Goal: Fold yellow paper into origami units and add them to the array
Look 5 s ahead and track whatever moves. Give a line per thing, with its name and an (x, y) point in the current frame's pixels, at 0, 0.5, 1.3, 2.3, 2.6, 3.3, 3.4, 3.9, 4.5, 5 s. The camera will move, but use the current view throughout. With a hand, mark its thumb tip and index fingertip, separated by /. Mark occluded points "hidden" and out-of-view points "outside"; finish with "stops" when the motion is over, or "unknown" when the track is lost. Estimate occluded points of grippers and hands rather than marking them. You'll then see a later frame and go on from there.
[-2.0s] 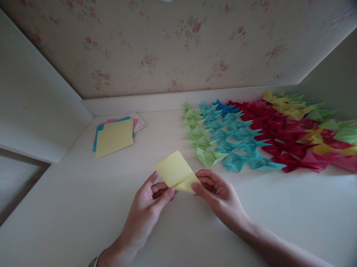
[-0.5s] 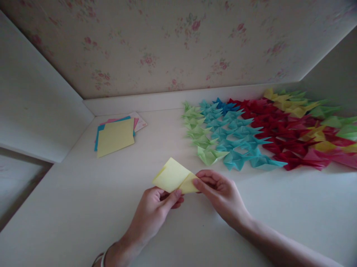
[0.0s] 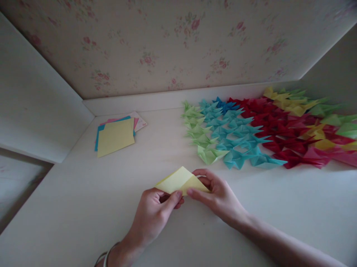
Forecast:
folded yellow origami paper: (182, 182) (185, 184) (173, 170) (181, 184) (181, 177) (182, 177) (182, 177) (183, 179) (184, 180) (192, 185)
left hand: (182, 191)/(184, 200) (187, 197)/(188, 204) (174, 182)/(175, 193) (172, 180)/(173, 173) (175, 183)/(172, 178) (177, 189)/(178, 183) (176, 188)/(174, 174) (179, 189)/(182, 186) (178, 189)/(181, 186) (183, 196)/(187, 197)
right hand: (188, 189)/(190, 178) (184, 200)/(185, 181) (194, 182)/(195, 178) (192, 209)/(191, 205) (199, 190)/(196, 193) (198, 182)/(204, 195) (198, 181)/(205, 195) (198, 182)/(206, 196) (194, 185)/(195, 181) (184, 199)/(186, 179)

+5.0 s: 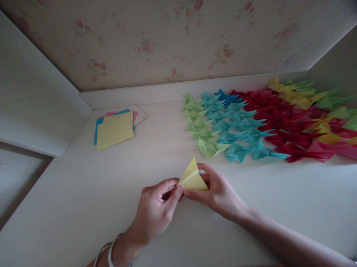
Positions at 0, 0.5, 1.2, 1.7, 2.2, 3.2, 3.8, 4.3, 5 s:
folded yellow origami paper: (192, 178) (184, 172) (176, 165) (196, 198) (196, 207) (195, 209) (190, 184) (195, 184) (174, 164)
left hand: (183, 189)/(187, 190) (179, 181)/(180, 177) (170, 173)/(170, 168) (184, 185)/(186, 192) (187, 191)/(188, 204) (186, 191)/(188, 205) (181, 183)/(181, 182) (184, 187)/(184, 199) (166, 169)/(168, 173)
right hand: (184, 192)/(186, 172) (187, 187)/(188, 172) (192, 177)/(191, 171) (191, 184)/(187, 191) (192, 180)/(194, 190) (194, 175)/(192, 169) (185, 188)/(182, 183) (183, 200)/(184, 181) (188, 191)/(187, 182)

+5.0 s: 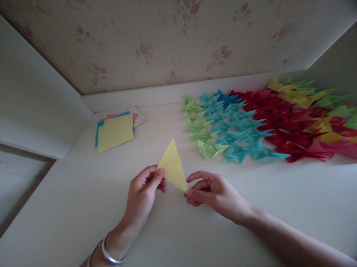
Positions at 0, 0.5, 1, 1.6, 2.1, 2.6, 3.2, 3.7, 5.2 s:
folded yellow origami paper: (172, 165) (189, 184) (182, 182) (180, 193) (183, 210) (184, 180) (189, 179) (189, 184) (188, 187)
left hand: (165, 170)/(167, 174) (180, 187)/(178, 181) (190, 201)/(192, 184) (175, 187)/(188, 185) (189, 196)/(201, 196) (175, 184)/(173, 164) (183, 189)/(189, 173) (189, 198)/(191, 178) (180, 191)/(185, 174)
right hand: (186, 192)/(186, 183) (191, 177)/(187, 189) (188, 190)/(178, 178) (189, 187)/(184, 172) (188, 202)/(182, 175) (193, 178)/(192, 195) (193, 180)/(191, 167) (193, 180)/(191, 170) (198, 179)/(195, 159)

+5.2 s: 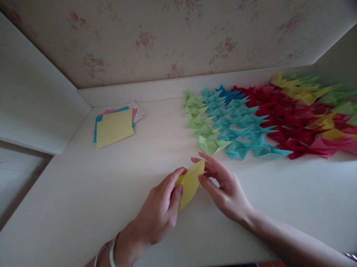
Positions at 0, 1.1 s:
left hand: (182, 187)/(187, 170) (189, 190)/(189, 182)
right hand: (200, 176)/(197, 155) (196, 188)/(199, 166)

